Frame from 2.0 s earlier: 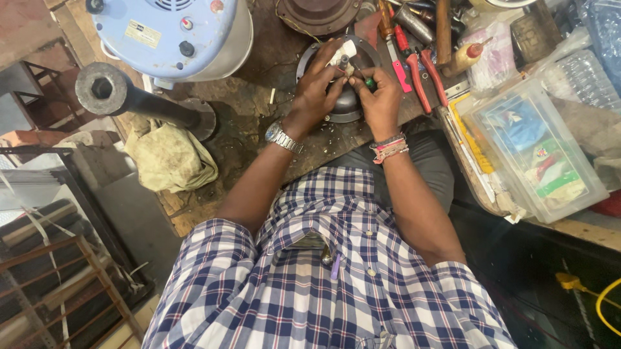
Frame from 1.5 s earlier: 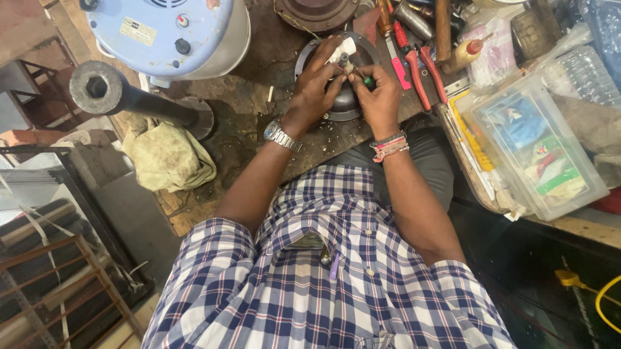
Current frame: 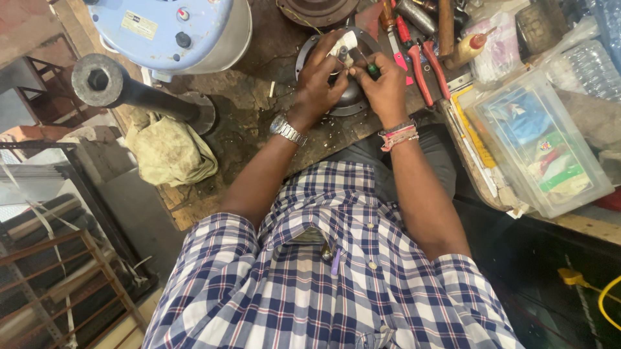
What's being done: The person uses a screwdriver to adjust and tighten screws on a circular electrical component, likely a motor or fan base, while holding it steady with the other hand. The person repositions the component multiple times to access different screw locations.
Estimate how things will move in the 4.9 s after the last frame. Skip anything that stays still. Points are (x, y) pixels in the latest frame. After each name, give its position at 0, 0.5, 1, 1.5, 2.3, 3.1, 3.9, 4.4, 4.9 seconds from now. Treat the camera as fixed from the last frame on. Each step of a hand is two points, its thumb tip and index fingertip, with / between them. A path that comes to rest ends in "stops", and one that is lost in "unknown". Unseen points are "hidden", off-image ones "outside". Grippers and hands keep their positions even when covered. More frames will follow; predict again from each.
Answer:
green-handled screwdriver: (371, 68) (377, 89) (373, 86) (373, 87) (371, 91) (369, 87) (373, 68) (370, 71) (369, 75)
right hand: (353, 69)/(361, 66) (371, 92)/(374, 79) (368, 90)/(370, 78) (369, 88)/(370, 78) (361, 91)/(372, 81) (362, 89)/(374, 81) (358, 67)/(364, 63) (355, 70)/(361, 62) (355, 70)/(361, 67)

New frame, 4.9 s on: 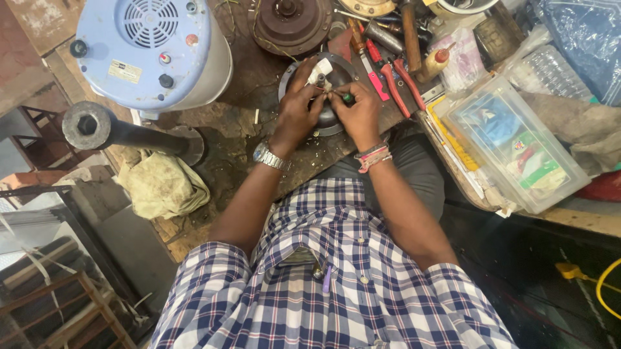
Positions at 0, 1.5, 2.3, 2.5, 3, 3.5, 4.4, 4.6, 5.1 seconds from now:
left hand: (323, 95)/(320, 91) (323, 96)/(321, 92) (322, 96)/(320, 92) (324, 97)/(321, 92) (323, 94)/(321, 89) (322, 95)/(323, 89) (303, 100)/(300, 91) (308, 103)/(305, 92) (317, 100)/(315, 95)

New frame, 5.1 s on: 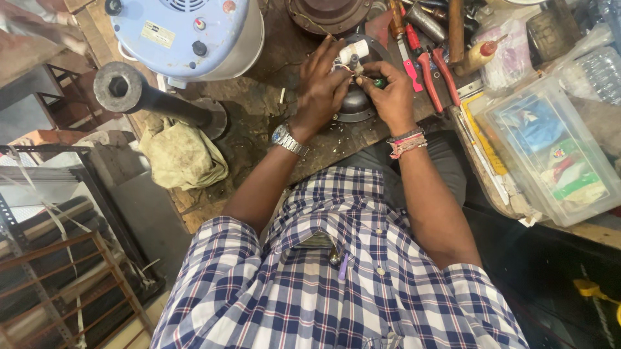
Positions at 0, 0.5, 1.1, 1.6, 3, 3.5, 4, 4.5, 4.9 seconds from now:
dark round fan motor with white capacitor: (352, 79) (350, 77) (345, 80) (346, 70) (357, 57) stops
green-handled screwdriver: (376, 82) (377, 81) (381, 76) (390, 60) (393, 51) (407, 51) stops
left hand: (347, 83)/(346, 78) (329, 106)/(297, 90) (329, 102)/(320, 99) (326, 28)/(317, 26) (337, 13)/(361, 6) (336, 15)/(358, 5) (336, 13)/(358, 4) (334, 15)/(358, 6) (332, 17)/(356, 6)
right hand: (359, 80)/(363, 70) (359, 79)/(369, 55) (359, 77)/(359, 54) (368, 53)/(374, 55) (375, 47)/(375, 54) (406, 58)/(410, 46) (400, 52)/(410, 43) (397, 49)/(406, 42) (393, 49)/(403, 40)

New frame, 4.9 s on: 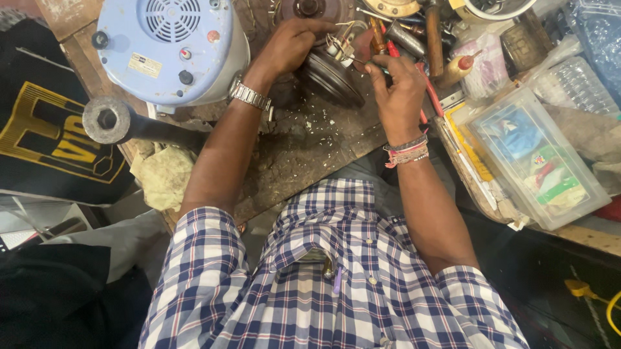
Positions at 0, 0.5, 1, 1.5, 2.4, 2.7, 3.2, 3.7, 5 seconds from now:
dark round fan motor with white capacitor: (334, 75) (335, 77) (328, 77) (323, 84) (303, 100) (308, 99) stops
green-handled screwdriver: (378, 67) (383, 73) (397, 78) (369, 111) (351, 96) (339, 80) (354, 85) (356, 105) (351, 107)
left hand: (308, 38)/(331, 26) (311, 39)/(331, 27) (302, 43)/(330, 33) (296, 50)/(325, 33) (284, 61)/(308, 41) (288, 60)/(314, 48) (292, 59)/(313, 53) (294, 59)/(317, 53) (292, 60)/(313, 59)
right hand: (369, 66)/(377, 58) (375, 75)/(382, 69) (387, 84)/(394, 83) (356, 115)/(353, 98) (345, 99)/(346, 90) (340, 87)/(340, 76) (350, 87)/(351, 79) (361, 109)/(364, 102) (363, 115)/(358, 112)

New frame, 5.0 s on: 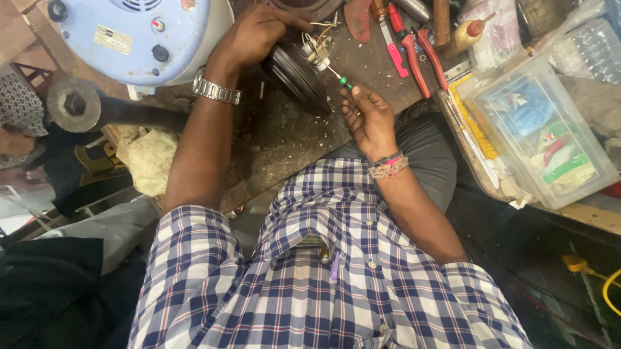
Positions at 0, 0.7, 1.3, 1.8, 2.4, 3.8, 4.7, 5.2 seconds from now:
green-handled screwdriver: (345, 83) (362, 53) (333, 54) (350, 49) (330, 66) (344, 50) (352, 60) (346, 66)
right hand: (358, 91)/(354, 88) (355, 55)/(362, 42) (336, 69)/(341, 58) (337, 54)/(340, 52) (320, 62)/(321, 56) (325, 58)/(326, 52) (355, 68)/(363, 45) (349, 71)/(350, 54)

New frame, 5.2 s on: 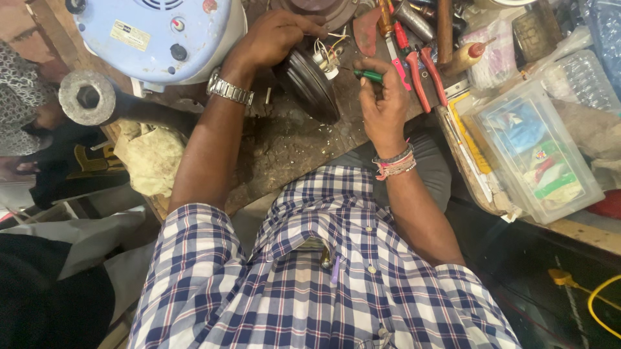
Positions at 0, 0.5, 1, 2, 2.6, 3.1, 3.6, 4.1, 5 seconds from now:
green-handled screwdriver: (366, 74) (364, 74) (363, 74) (386, 78) hidden hidden (388, 98) (388, 98) hidden
small metal screw: hidden hidden hidden hidden hidden hidden (334, 69) (335, 66) (355, 85)
right hand: (364, 79)/(366, 63) (363, 80)/(365, 64) (361, 79)/(365, 59) (384, 81)/(390, 74) (351, 60)/(355, 56) (350, 64)/(350, 62) (334, 68)/(336, 64) (335, 65)/(342, 62) (357, 76)/(362, 68)

